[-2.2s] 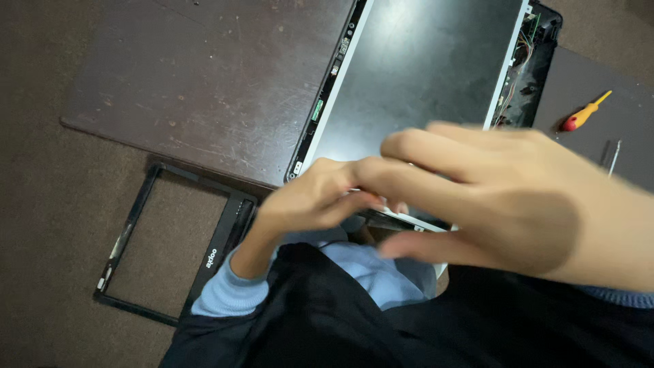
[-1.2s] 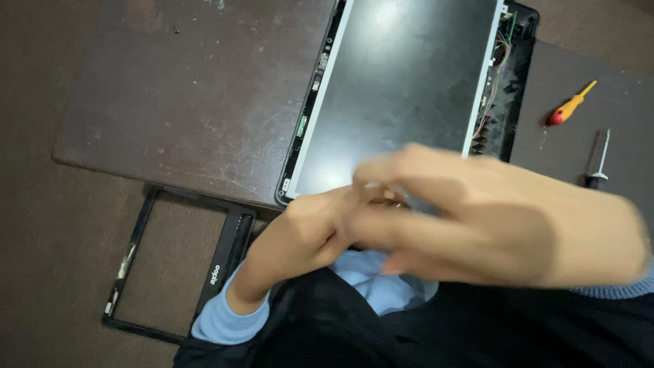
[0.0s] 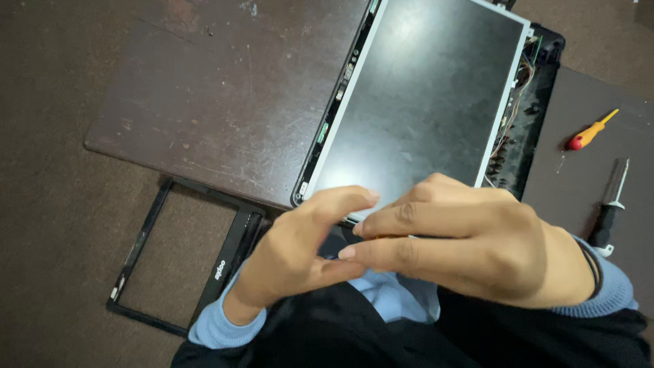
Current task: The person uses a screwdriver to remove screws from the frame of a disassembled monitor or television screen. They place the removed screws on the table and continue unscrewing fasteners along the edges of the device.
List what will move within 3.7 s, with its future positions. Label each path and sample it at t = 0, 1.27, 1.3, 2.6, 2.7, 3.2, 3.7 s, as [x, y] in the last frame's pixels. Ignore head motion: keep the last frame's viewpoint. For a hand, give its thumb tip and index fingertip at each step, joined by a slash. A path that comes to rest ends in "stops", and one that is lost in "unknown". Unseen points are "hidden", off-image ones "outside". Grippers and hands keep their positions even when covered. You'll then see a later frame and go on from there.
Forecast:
disassembled monitor with LCD panel: [424, 114] [433, 125] [430, 125] [417, 155] [411, 157] [413, 140] [415, 137]
long screwdriver with translucent orange handle: [386, 237] [575, 277] [549, 272] [527, 266] [537, 256] [551, 210] [549, 205]
left hand: [368, 261]/[364, 198] [344, 78]/[342, 71] [341, 75]/[336, 67] [363, 248]/[355, 238] [371, 266]/[366, 248] [226, 81]/[232, 73] [220, 35]/[219, 25]
right hand: [382, 256]/[352, 249] [553, 255]/[553, 253] [539, 255]/[534, 247] [507, 252]/[520, 235] [516, 247]/[520, 227] [534, 198]/[538, 186] [531, 193]/[535, 181]

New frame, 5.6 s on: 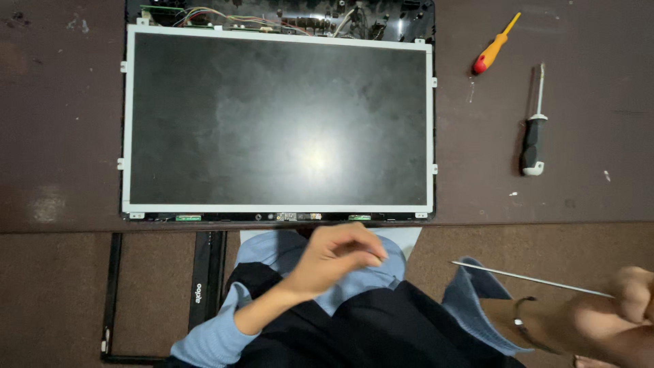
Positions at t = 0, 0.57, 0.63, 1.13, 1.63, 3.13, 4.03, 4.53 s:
long screwdriver with translucent orange handle: [608, 295] [562, 312] [560, 312] [558, 307] [548, 308] [582, 238] [577, 240] [565, 243]
small dark screw: hidden [399, 278] [399, 279] [399, 278] [397, 270] [424, 220] stops
left hand: [379, 259]/[381, 257] [394, 273]/[397, 259] [394, 273]/[397, 260] [395, 272]/[397, 259] [382, 268]/[393, 263] [383, 223]/[391, 195] stops
right hand: [649, 318]/[638, 311] [616, 337]/[608, 322] [607, 337]/[608, 324] [588, 319]/[596, 305] [587, 324]/[601, 342] [635, 264]/[596, 240] [627, 271]/[584, 241] [616, 279]/[565, 242]

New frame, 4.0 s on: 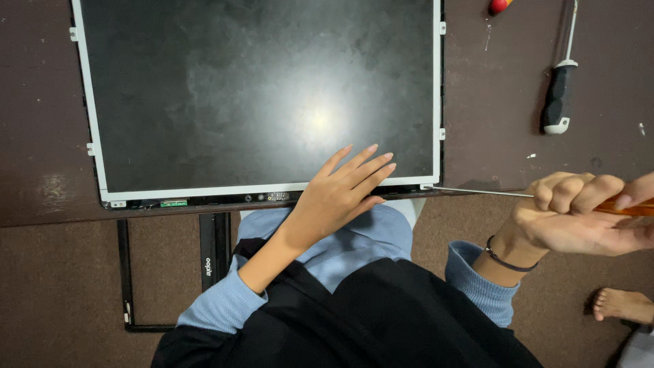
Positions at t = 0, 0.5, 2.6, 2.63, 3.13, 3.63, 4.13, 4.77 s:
long screwdriver with translucent orange handle: [603, 204] [593, 212] [616, 222] [617, 231] [565, 219] [574, 220] [588, 239] [581, 225]
left hand: [383, 196]/[393, 165] [383, 196]/[393, 166] [572, 245]/[633, 218] [562, 242]/[640, 216] [542, 235]/[604, 205] [530, 242]/[600, 202] [553, 284]/[633, 219] [527, 234]/[570, 241]
right hand: outside/[612, 206] outside/[592, 210] [599, 257]/outside [601, 279]/[644, 194] [621, 277]/[602, 214] [610, 277]/[595, 219] [605, 277]/[604, 210] [570, 262]/[613, 197]

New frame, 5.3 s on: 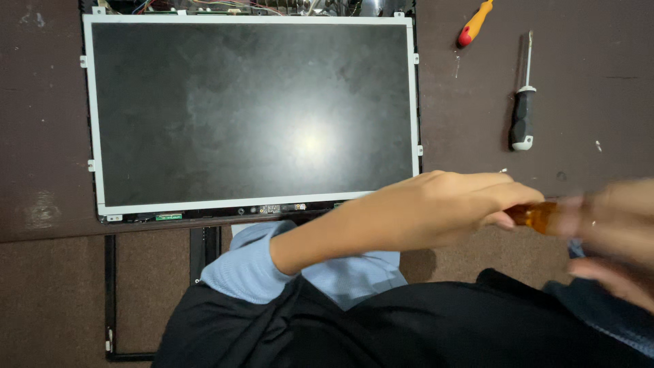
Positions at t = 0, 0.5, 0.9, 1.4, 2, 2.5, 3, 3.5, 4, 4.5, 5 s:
long screwdriver with translucent orange handle: [533, 216] [532, 220] [535, 221] [539, 219] [540, 233] [533, 202] [514, 193] [537, 225] [519, 220] [501, 215] [482, 210]
left hand: [489, 219]/[534, 205] [498, 226]/[552, 203] [487, 220]/[533, 216] [500, 227]/[538, 210] [497, 230]/[546, 223] [207, 150]/[219, 126] [8, 74]/outside [15, 59]/[8, 60] [1, 50]/[4, 58] [41, 167]/[25, 161] [86, 131]/[87, 133]
right hand: [569, 268]/[547, 217] [569, 258]/[542, 215] [577, 247]/[568, 210] [559, 250]/[555, 199] [574, 267]/[557, 220] [567, 197]/[580, 204] [583, 197]/[558, 189] [568, 228]/[561, 212] [603, 196]/[589, 199] unknown

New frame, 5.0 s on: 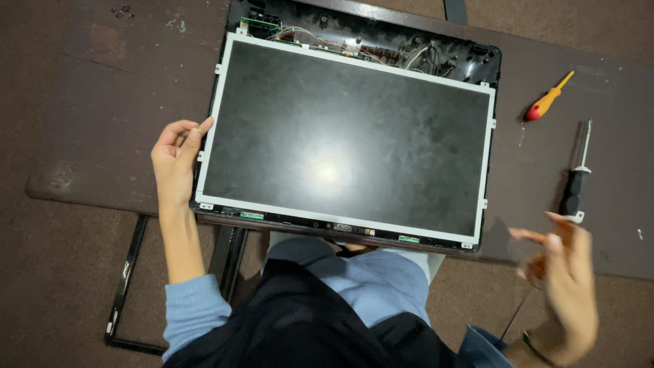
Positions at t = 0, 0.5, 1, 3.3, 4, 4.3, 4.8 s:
disassembled monitor with LCD panel: [349, 126] [366, 126] [343, 120] [350, 124] stops
long screwdriver with translucent orange handle: [538, 274] [503, 245] [548, 278] hidden hidden [464, 308] [273, 147]
small dark screw: hidden hidden hidden [293, 235] [269, 237] [267, 225] [152, 200]
left hand: [196, 128]/[196, 129] [222, 136]/[221, 133] [201, 159]/[185, 153] [276, 221]/[295, 238] [244, 234]/[276, 236] [240, 225]/[283, 202] [194, 165]/[203, 154]
right hand: [553, 234]/[548, 218] [498, 236]/[494, 226] [572, 262]/[579, 228] unknown

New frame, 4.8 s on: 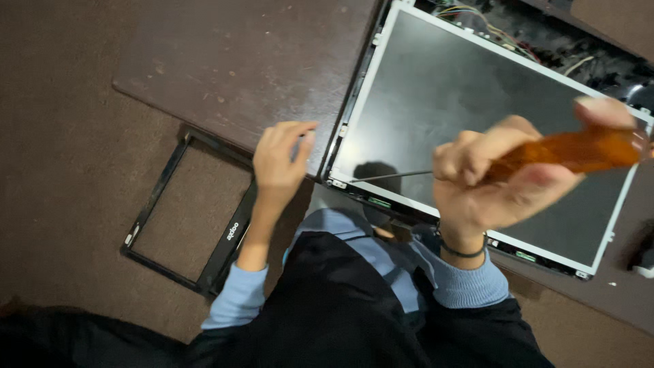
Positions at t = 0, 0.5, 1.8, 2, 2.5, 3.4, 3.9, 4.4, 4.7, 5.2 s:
long screwdriver with translucent orange handle: [526, 159] [473, 152] [407, 190] [384, 202] [359, 254] [379, 217] [392, 192] [389, 211] [396, 205] [401, 242]
left hand: [309, 136]/[316, 126] [336, 149]/[330, 131] [384, 209]/[382, 166] [354, 199]/[370, 180] [336, 242]/[348, 203] [327, 224]/[338, 195] [360, 188]/[368, 188] [358, 205]/[368, 194] [364, 216]/[363, 184] [365, 240]/[366, 201]
right hand: [560, 183]/[534, 151] [481, 171]/[466, 130] [391, 202]/[385, 176] [386, 233]/[371, 170] [350, 256]/[412, 256] [375, 279]/[318, 272] [399, 205]/[377, 185] [415, 234]/[369, 206] [368, 201]/[392, 192] [357, 257]/[386, 233]

